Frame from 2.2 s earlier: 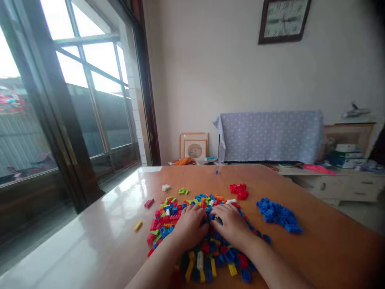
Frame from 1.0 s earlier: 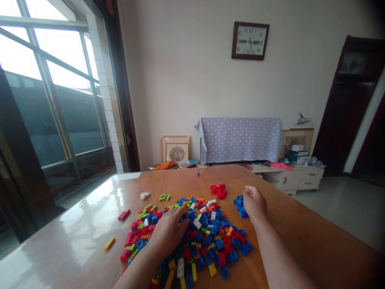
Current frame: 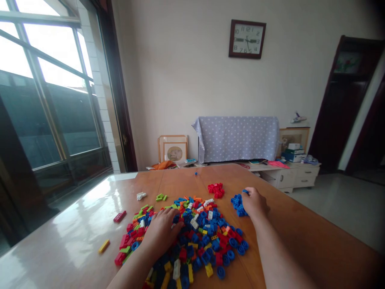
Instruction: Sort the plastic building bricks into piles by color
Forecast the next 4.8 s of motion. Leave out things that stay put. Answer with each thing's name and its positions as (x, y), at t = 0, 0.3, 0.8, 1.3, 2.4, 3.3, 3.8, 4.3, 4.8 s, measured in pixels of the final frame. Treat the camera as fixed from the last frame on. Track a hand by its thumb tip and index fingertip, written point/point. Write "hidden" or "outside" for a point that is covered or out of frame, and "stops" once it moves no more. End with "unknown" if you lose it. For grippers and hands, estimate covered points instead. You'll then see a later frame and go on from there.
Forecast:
left hand: (181, 221)/(181, 214) (178, 221)/(177, 219) (176, 220)/(175, 222) (172, 218)/(175, 221) (184, 221)/(189, 222) (183, 216)/(186, 216) (184, 221)/(185, 223) (183, 220)/(186, 219) (176, 220)/(180, 218)
right hand: (244, 192)/(245, 190) (247, 195)/(246, 192) (248, 195)/(247, 191) (238, 191)/(237, 186) (196, 216)/(192, 217) (200, 216)/(201, 218) (206, 217)/(204, 217) (242, 193)/(242, 191) (230, 193)/(227, 191)

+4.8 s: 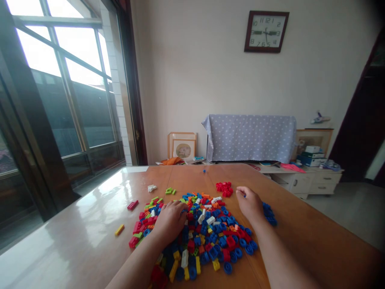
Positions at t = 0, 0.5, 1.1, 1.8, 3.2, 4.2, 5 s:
small red brick: hidden hidden (205, 197) (226, 184) hidden hidden hidden
white brick: hidden hidden hidden (216, 199) (213, 202) (194, 211) (155, 180)
left hand: (185, 212)/(189, 212) (189, 217)/(191, 214) (190, 219)/(193, 205) (188, 216)/(189, 216) (189, 219)/(188, 219) (194, 216)/(192, 215) (155, 181)/(153, 185)
right hand: (239, 192)/(236, 190) (205, 206)/(202, 205) (205, 197)/(204, 198) (224, 188)/(224, 189) (214, 199)/(218, 201) (197, 203)/(196, 211) (204, 204)/(205, 212)

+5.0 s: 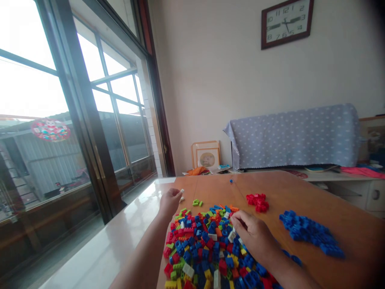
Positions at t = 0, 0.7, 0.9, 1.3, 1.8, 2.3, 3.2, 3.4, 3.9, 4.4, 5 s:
left hand: (182, 191)/(181, 195) (181, 200)/(180, 199) (183, 201)/(184, 200) (182, 198)/(183, 197) (207, 208)/(206, 204) (225, 230)/(226, 222) (222, 226)/(224, 226) (221, 225)/(223, 226) (219, 226)/(222, 228) (221, 229)/(222, 232) (223, 230)/(225, 231)
right hand: (233, 218)/(235, 227) (238, 212)/(240, 222) (237, 212)/(239, 223) (245, 206)/(245, 211) (258, 207)/(254, 205) (249, 226)/(251, 230) (296, 208)/(294, 209) (294, 205)/(294, 203) (256, 216)/(256, 220) (244, 236)/(248, 238) (245, 232)/(248, 235)

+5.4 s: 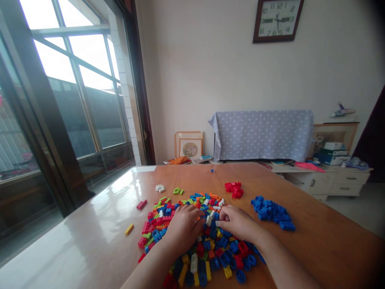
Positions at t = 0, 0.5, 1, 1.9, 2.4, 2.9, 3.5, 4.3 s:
white brick: (219, 224) (209, 214) (195, 206) (159, 187) hidden hidden hidden hidden
left hand: (204, 219)/(206, 220) (206, 219)/(208, 217) (196, 208)/(194, 209) (156, 192)/(157, 190) unknown
right hand: (219, 223)/(224, 224) (213, 217)/(216, 220) (211, 219)/(207, 215) (214, 210)/(213, 217) (214, 211)/(212, 218) (215, 209)/(214, 216) (230, 202)/(227, 205) unknown

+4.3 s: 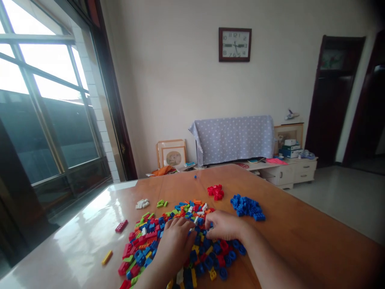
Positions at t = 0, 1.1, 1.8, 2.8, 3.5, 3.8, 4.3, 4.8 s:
pile of blue bricks: (247, 207) (247, 207) (240, 204) (246, 202) (250, 200) (251, 200) (256, 202) (257, 203)

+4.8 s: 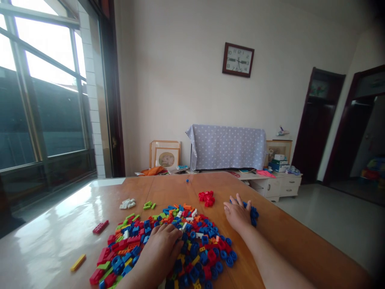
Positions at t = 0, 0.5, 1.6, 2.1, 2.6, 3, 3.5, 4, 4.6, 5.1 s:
white brick: hidden hidden (179, 235) (180, 235) (173, 228) (168, 223) (160, 216) (127, 198) (126, 203) (129, 202)
left hand: (182, 241)/(184, 241) (178, 245)/(181, 241) (176, 244)/(178, 238) (179, 247)/(184, 234) (178, 242)/(180, 241) (174, 241)/(179, 238) (163, 218)/(161, 216) (132, 197)/(128, 200) (128, 199)/(124, 200) unknown
right hand: (227, 207)/(224, 206) (206, 207)/(210, 217) (190, 233)/(185, 232) (190, 234)/(184, 236) (186, 238)/(181, 244) (187, 239)/(181, 244) (189, 232)/(186, 239) (189, 233)/(187, 241) (190, 228)/(185, 232) (190, 226)/(184, 230)

